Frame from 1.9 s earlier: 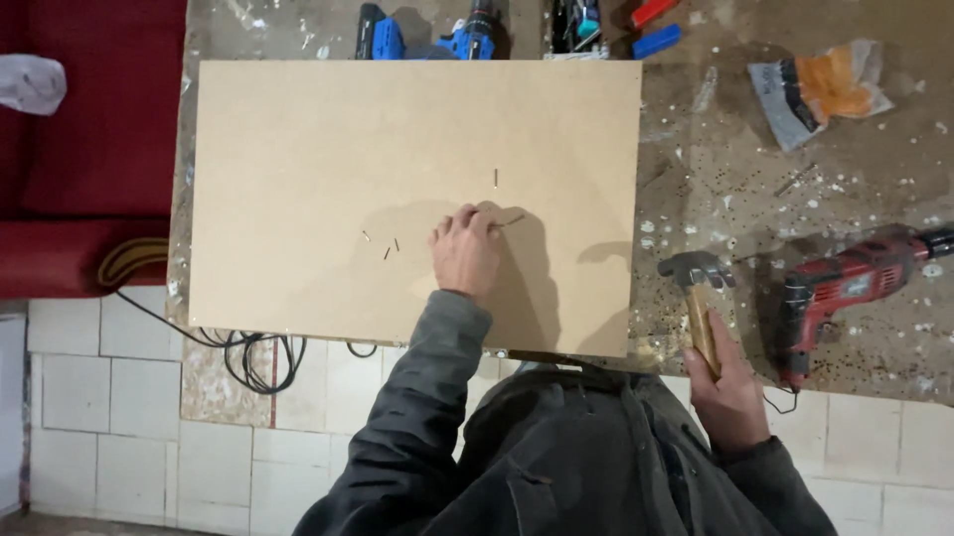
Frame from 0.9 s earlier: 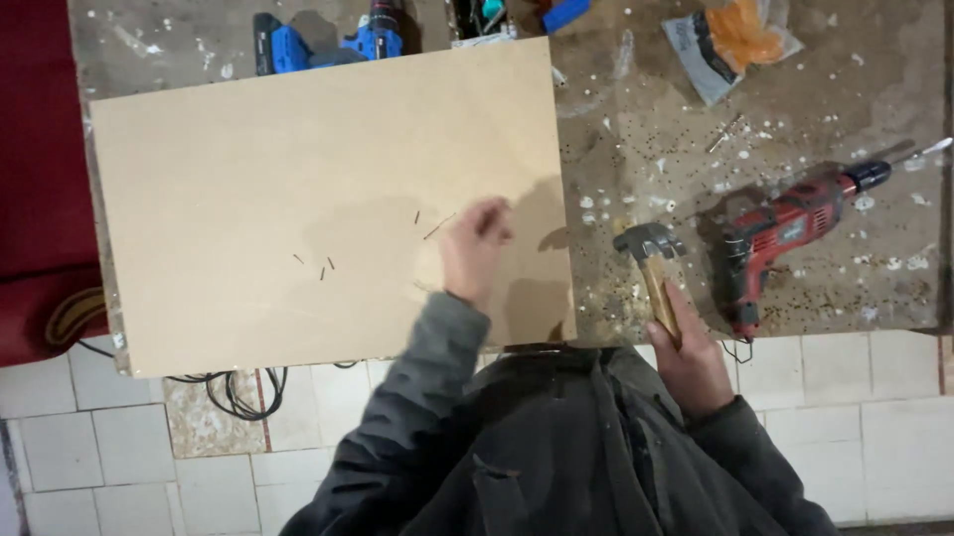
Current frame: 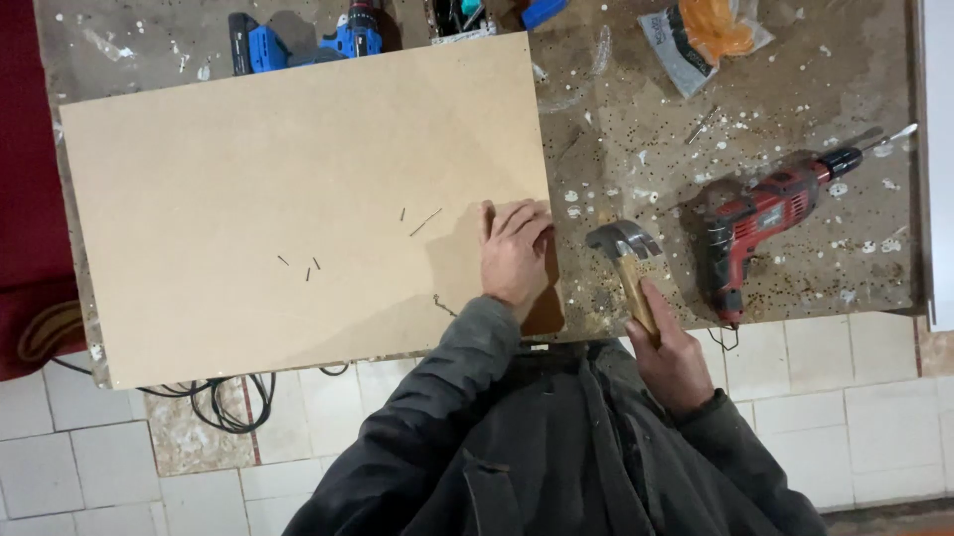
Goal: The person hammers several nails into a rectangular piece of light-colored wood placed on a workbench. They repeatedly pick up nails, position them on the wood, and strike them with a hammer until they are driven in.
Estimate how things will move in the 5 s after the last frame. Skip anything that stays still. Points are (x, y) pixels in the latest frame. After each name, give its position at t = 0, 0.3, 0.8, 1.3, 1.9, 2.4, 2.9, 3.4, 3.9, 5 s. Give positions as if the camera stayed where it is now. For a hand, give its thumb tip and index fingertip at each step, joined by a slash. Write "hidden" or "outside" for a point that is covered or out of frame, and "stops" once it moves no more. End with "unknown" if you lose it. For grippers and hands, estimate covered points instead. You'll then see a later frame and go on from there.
claw hammer with wooden handle: (632, 277) (626, 272) (598, 251) (600, 256) (597, 255) (598, 260) (610, 279) (625, 285) (602, 271) (620, 269)
left hand: (544, 236)/(551, 222) (548, 229)/(550, 218) (543, 228)/(552, 214) (548, 227)/(553, 213) (553, 227)/(556, 213) (550, 228)/(553, 214) (550, 235)/(550, 223) (576, 253)/(527, 199) (573, 254)/(519, 199) (539, 264)/(534, 232)
right hand: (630, 326)/(648, 282) (626, 324)/(642, 275) (603, 309)/(609, 256) (608, 313)/(614, 263) (606, 314)/(611, 261) (610, 320)/(611, 268) (609, 324)/(615, 274) (617, 327)/(628, 282) (606, 309)/(606, 267) (632, 322)/(635, 279)

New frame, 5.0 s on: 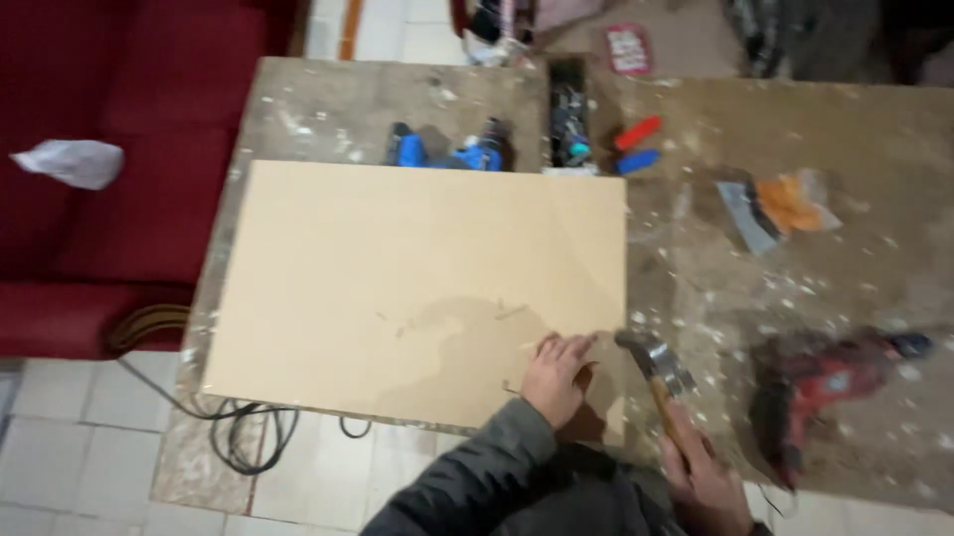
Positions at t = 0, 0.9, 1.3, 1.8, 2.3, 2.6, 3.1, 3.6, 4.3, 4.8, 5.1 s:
claw hammer with wooden handle: (660, 395) (613, 391) (607, 378) (569, 379) (526, 360) (493, 298) (455, 310) (427, 319) (294, 201) (286, 192) (294, 204)
small metal nail: (504, 316) (498, 312) (495, 347) (434, 392) (327, 311) (277, 259) (244, 192) (252, 185) (252, 178) (253, 177) (259, 184)
left hand: (590, 369)/(592, 339) (502, 320)/(502, 310) (488, 349)/(489, 338) (442, 392)/(441, 382) (352, 329)/(352, 310) (314, 271)/(314, 261) (283, 209)/(282, 204) (294, 204)/(295, 198) stops
right hand: (666, 449)/(674, 407) (627, 440)/(628, 393) (624, 423)/(616, 371) (589, 420)/(571, 374) (524, 416)/(544, 362) (467, 387)/(490, 346) unknown

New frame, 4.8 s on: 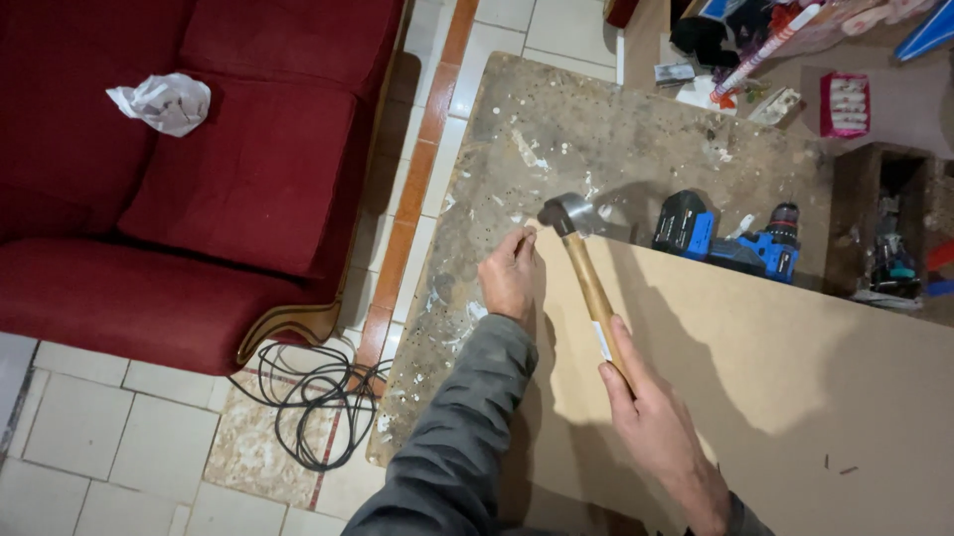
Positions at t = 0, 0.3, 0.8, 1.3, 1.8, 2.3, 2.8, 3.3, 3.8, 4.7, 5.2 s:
claw hammer with wooden handle: (581, 265) (570, 273) (585, 272) (562, 277) (567, 292) (551, 276) (655, 358) outside outside outside (696, 512)
small metal nail: (848, 471) (848, 471) (848, 471) (848, 471) (848, 471) (848, 471) (848, 471) (848, 471) (829, 461) (791, 465) (578, 408)
left hand: (529, 238)/(525, 230) (527, 239)/(522, 228) (533, 270)/(507, 248) (532, 276)/(511, 255) (530, 279)/(509, 258) (528, 274)/(509, 254) (535, 272)/(518, 253) (646, 387)/(654, 365) (782, 452)/(783, 435) (752, 446)/(758, 433) (565, 407)/(569, 386)
right hand: (601, 369)/(615, 315) (596, 373)/(606, 320) (604, 376)/(619, 318) (582, 373)/(595, 319) (578, 370)/(589, 320) (580, 367)/(589, 315) (649, 452)/(676, 409) outside outside outside outside/(712, 521)

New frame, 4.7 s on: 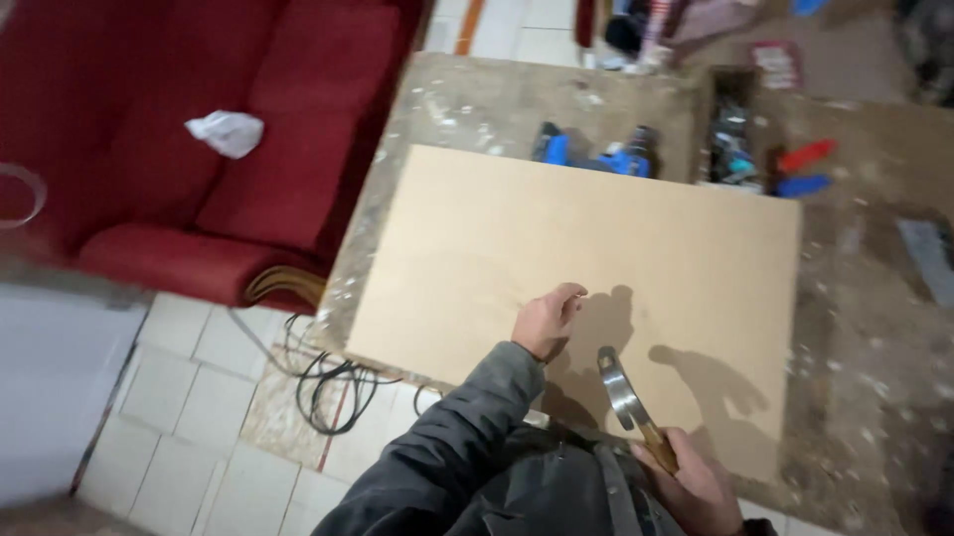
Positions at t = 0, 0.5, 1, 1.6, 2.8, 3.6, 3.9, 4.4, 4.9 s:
claw hammer with wooden handle: (641, 421) (575, 404) (542, 392) (499, 376) (401, 230) (403, 234) (400, 237) (396, 241) (411, 246)
small metal nail: (580, 295) (428, 272) (385, 238) (404, 217) (402, 220) (405, 225) stops
left hand: (575, 302)/(581, 293) (439, 290)/(438, 270) (395, 247)/(395, 239) (407, 227)/(411, 226) (408, 228)/(413, 225) (406, 234)/(409, 229) (406, 233)/(409, 229) (403, 255)/(404, 239) (409, 257)/(408, 242)
right hand: (636, 451)/(654, 438) (576, 428)/(591, 413) unknown

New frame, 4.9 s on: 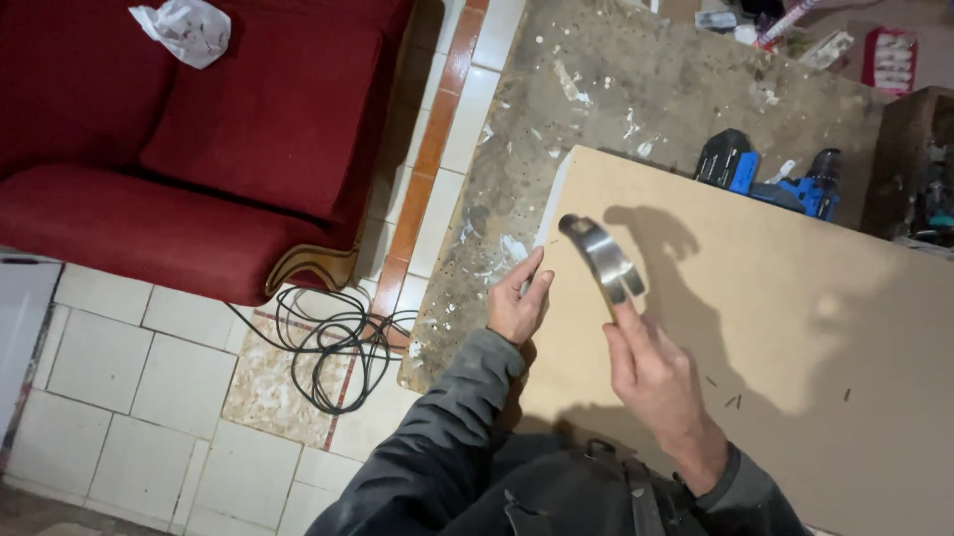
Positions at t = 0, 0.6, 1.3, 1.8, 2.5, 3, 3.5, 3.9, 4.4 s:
claw hammer with wooden handle: (619, 299) (605, 271) (585, 272) (667, 302) (850, 482) (847, 492) (864, 439) (787, 352) (631, 361)
small metal nail: (847, 395) (847, 395) hidden hidden (806, 363) (844, 362) (677, 345) (524, 307) (513, 287)
left hand: (548, 275)/(539, 251) (548, 276)/(540, 251) (547, 273)/(540, 250) (515, 296)/(512, 277) (791, 366)/(801, 348) (833, 361)/(837, 351) (669, 356)/(672, 330) (520, 311)/(518, 302) (506, 295)/(508, 291)
right hand: (606, 330)/(613, 285) (603, 314)/(605, 269) (589, 311)/(591, 265) (668, 343)/(681, 292) (830, 514)/(855, 476) (830, 526)/(850, 488) (843, 476)/(858, 429) (775, 394)/(795, 347) (618, 398)/(635, 350)

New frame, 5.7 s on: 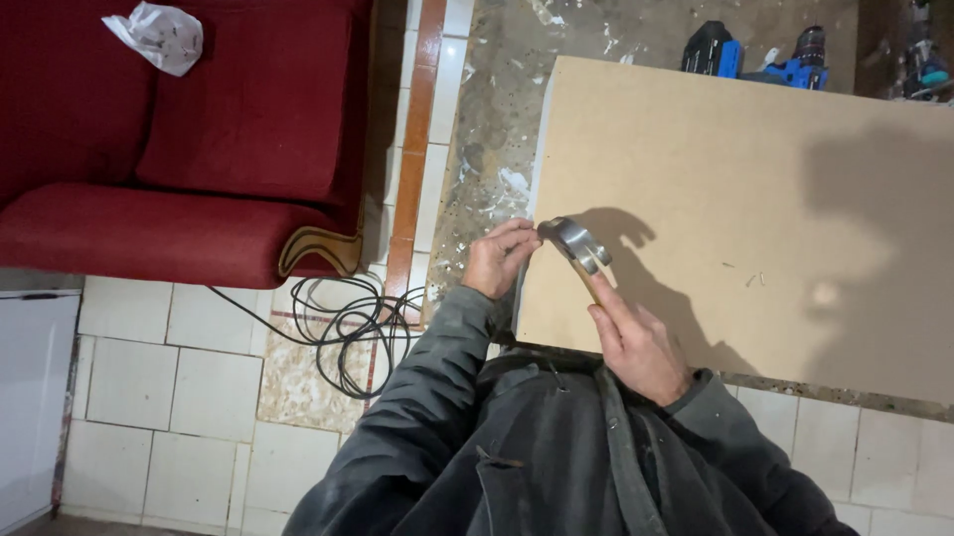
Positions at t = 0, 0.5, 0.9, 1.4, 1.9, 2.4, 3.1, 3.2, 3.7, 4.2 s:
claw hammer with wooden handle: (590, 275) (576, 260) (573, 259) (580, 279) (652, 333) (771, 397) (828, 376) (832, 370) (832, 382) (841, 354)
small metal nail: (750, 280) (750, 280) (750, 280) (750, 280) (750, 280) (738, 276) (722, 270) (745, 267) (761, 284) (815, 274)
left hand: (534, 246)/(534, 235) (539, 265)/(508, 222) (537, 263)/(505, 222) (537, 264)/(505, 222) (583, 241)/(599, 208) (739, 296)/(745, 284) (706, 273)/(716, 258) (715, 281)/(733, 260) (738, 294)/(754, 279) (796, 276)/(806, 263)
right hand: (591, 310)/(592, 265) (581, 298)/(579, 255) (581, 299)/(580, 255) (581, 305)/(580, 266) (650, 365)/(655, 323) (755, 431)/(776, 391) (823, 416)/(834, 370) (827, 413)/(840, 367) (831, 419)/(848, 373) (840, 383)/(850, 346)

